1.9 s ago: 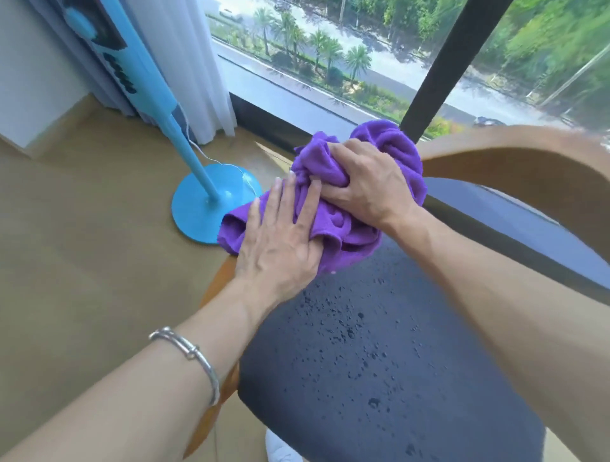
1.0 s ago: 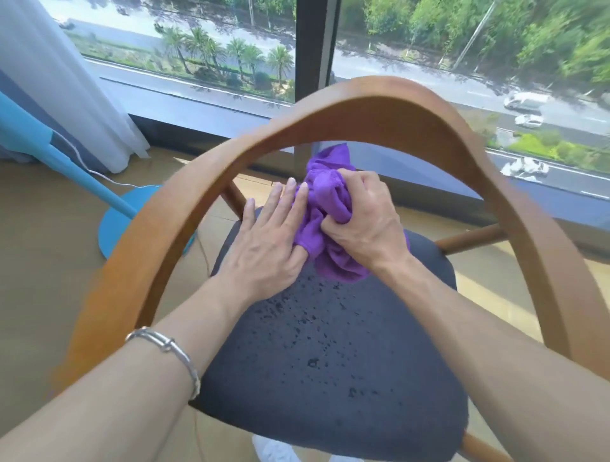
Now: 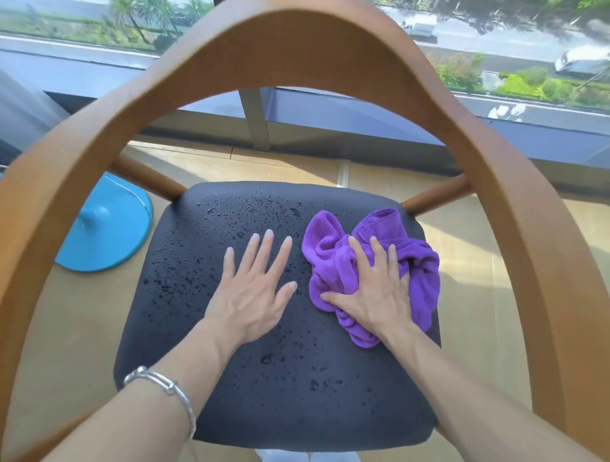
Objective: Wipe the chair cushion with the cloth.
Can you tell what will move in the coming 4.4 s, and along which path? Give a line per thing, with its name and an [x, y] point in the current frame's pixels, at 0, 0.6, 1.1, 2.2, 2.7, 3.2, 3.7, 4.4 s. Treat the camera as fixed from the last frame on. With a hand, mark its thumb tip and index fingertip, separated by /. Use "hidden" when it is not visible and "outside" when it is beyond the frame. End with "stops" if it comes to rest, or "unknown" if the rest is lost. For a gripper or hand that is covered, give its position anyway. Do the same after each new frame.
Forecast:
purple cloth: [370, 270] [359, 224] [372, 295] [250, 253] [218, 265] [172, 262] [188, 355] [190, 371]
left hand: [292, 282]/[284, 234] [304, 274]/[289, 224] [293, 295]/[279, 242] [169, 290]/[149, 251] [151, 322]/[126, 288] [93, 335]/[69, 301] [105, 343]/[79, 303] [111, 310]/[93, 269]
right hand: [321, 294]/[353, 234] [327, 229]/[344, 195] [339, 318]/[357, 270] [213, 285]/[218, 232] [192, 289]/[184, 239] [142, 299]/[129, 262] [165, 420]/[121, 391] [176, 431]/[141, 408]

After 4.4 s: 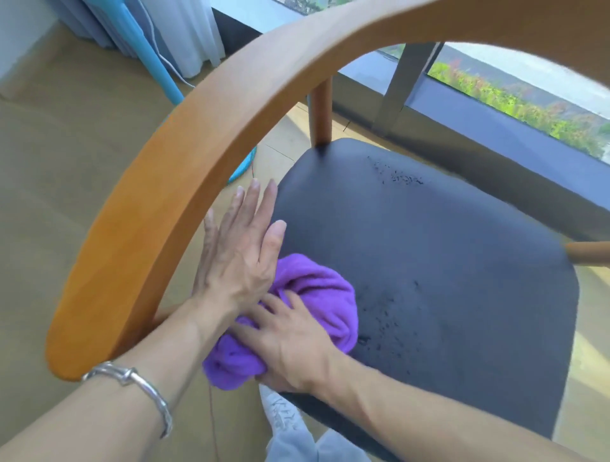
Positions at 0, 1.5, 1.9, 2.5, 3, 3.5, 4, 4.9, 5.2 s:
purple cloth: [286, 316] [360, 245] [362, 246] [346, 184] [451, 196] [426, 198] [471, 219] [548, 274] [437, 237]
left hand: [277, 223]/[267, 176] [318, 230]/[306, 187] [314, 221]/[303, 181] [330, 239]/[312, 195] [309, 254]/[311, 198] [355, 215]/[355, 178] [355, 222]/[356, 176] stops
right hand: [258, 367]/[235, 329] [312, 277]/[329, 214] [328, 257]/[331, 219] [313, 182]/[324, 158] [438, 169]/[446, 171] [415, 187]/[422, 165] [418, 194]/[462, 171] [540, 253]/[553, 257] [386, 241]/[409, 220]

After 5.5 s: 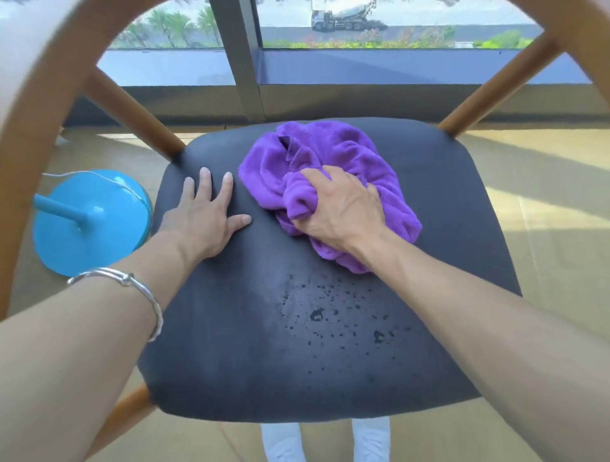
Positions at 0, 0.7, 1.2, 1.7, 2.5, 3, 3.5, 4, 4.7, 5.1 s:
purple cloth: [326, 189] [309, 239] [292, 277] [316, 266] [290, 273] [236, 362] [269, 278] [298, 230] [286, 398] [343, 199]
left hand: [247, 211]/[225, 168] [205, 221]/[198, 188] [224, 223]/[213, 197] [225, 223]/[216, 199] [229, 224]/[221, 200] [228, 215]/[213, 194] [227, 223]/[221, 202] [233, 226]/[224, 203] [232, 235]/[229, 211] [249, 239]/[239, 212]
right hand: [290, 209]/[301, 181] [269, 263]/[278, 251] [299, 290]/[297, 267] [291, 301]/[309, 206] [278, 293]/[269, 248] [223, 422]/[204, 373] [263, 264]/[254, 231] [298, 275]/[300, 185] [297, 420]/[264, 406] [338, 202]/[338, 164]

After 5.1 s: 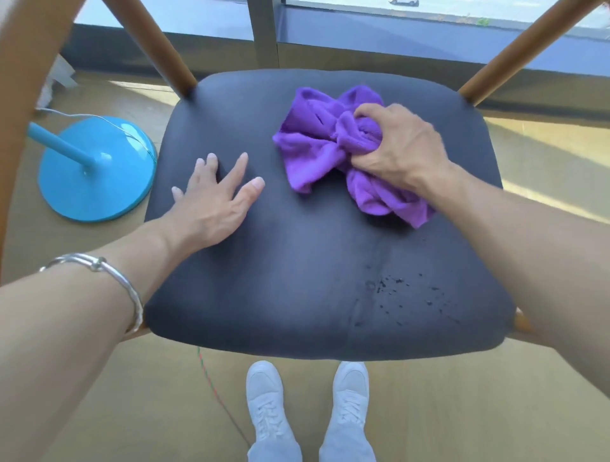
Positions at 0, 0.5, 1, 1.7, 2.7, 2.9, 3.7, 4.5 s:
purple cloth: [351, 152] [343, 350] [387, 146] [393, 320] [449, 241] [470, 162] [443, 143] [316, 172]
left hand: [253, 179]/[246, 156] [305, 198]/[293, 162] [305, 191]/[283, 160] [322, 212]/[289, 163] [322, 220]/[291, 165] [326, 196]/[283, 165] [322, 216]/[288, 164] [247, 235]/[239, 194]
right hand: [346, 153]/[350, 116] [356, 374]/[332, 367] [385, 153]/[386, 116] [394, 342]/[395, 299] [454, 242]/[468, 211] [479, 155]/[495, 132] [442, 142]/[457, 120] [291, 169]/[303, 157]

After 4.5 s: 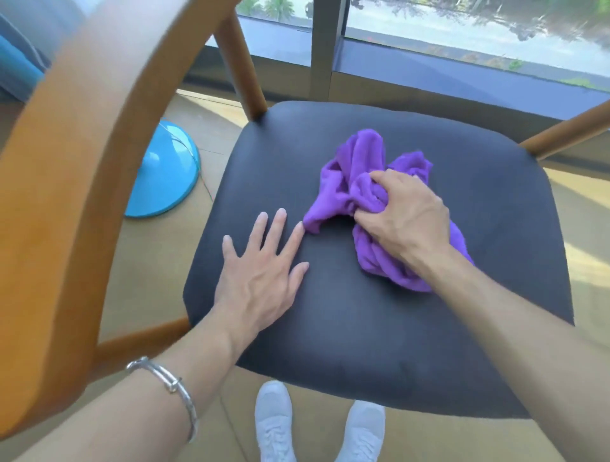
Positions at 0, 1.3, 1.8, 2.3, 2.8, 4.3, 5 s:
purple cloth: [379, 210] [337, 297] [277, 312] [365, 169] [341, 245] [354, 245] [389, 186]
left hand: [304, 262]/[300, 219] [252, 231]/[241, 209] [256, 218]/[262, 195] [249, 220]/[238, 196] [262, 258]/[242, 227] [261, 262]/[252, 225] [260, 263]/[250, 227]
right hand: [356, 204]/[367, 192] [313, 330]/[305, 293] [248, 348]/[242, 308] [348, 162]/[358, 142] [329, 261]/[323, 238] [350, 269]/[352, 235] [386, 192]/[402, 137]

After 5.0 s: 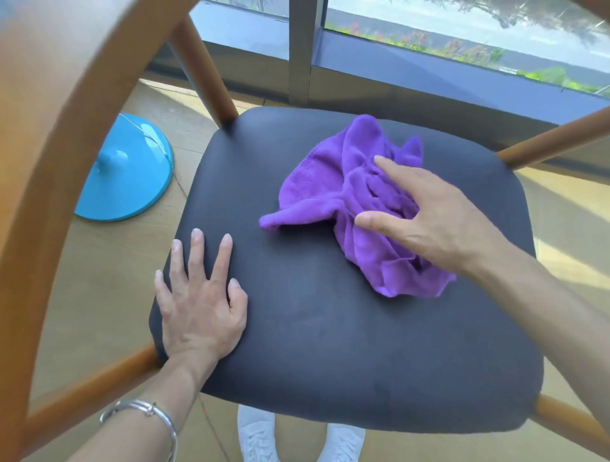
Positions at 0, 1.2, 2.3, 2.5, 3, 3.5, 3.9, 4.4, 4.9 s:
purple cloth: [364, 205] [393, 164] [337, 317] [375, 202] [338, 268] [412, 161] [356, 290] [482, 181] [442, 262]
left hand: [231, 283]/[221, 243] [232, 282]/[222, 241] [232, 282]/[221, 242] [232, 283]/[221, 243] [230, 282]/[219, 243] [232, 280]/[221, 240] [232, 282]/[221, 242] [317, 255]/[305, 215] [334, 255]/[328, 218]
right hand: [359, 215]/[378, 152] [355, 186]/[374, 130] [332, 353]/[325, 301] [369, 212]/[376, 156] [329, 304]/[322, 273] [402, 169]/[408, 120] [354, 328]/[349, 286] [474, 184]/[486, 120] [423, 286]/[413, 256]

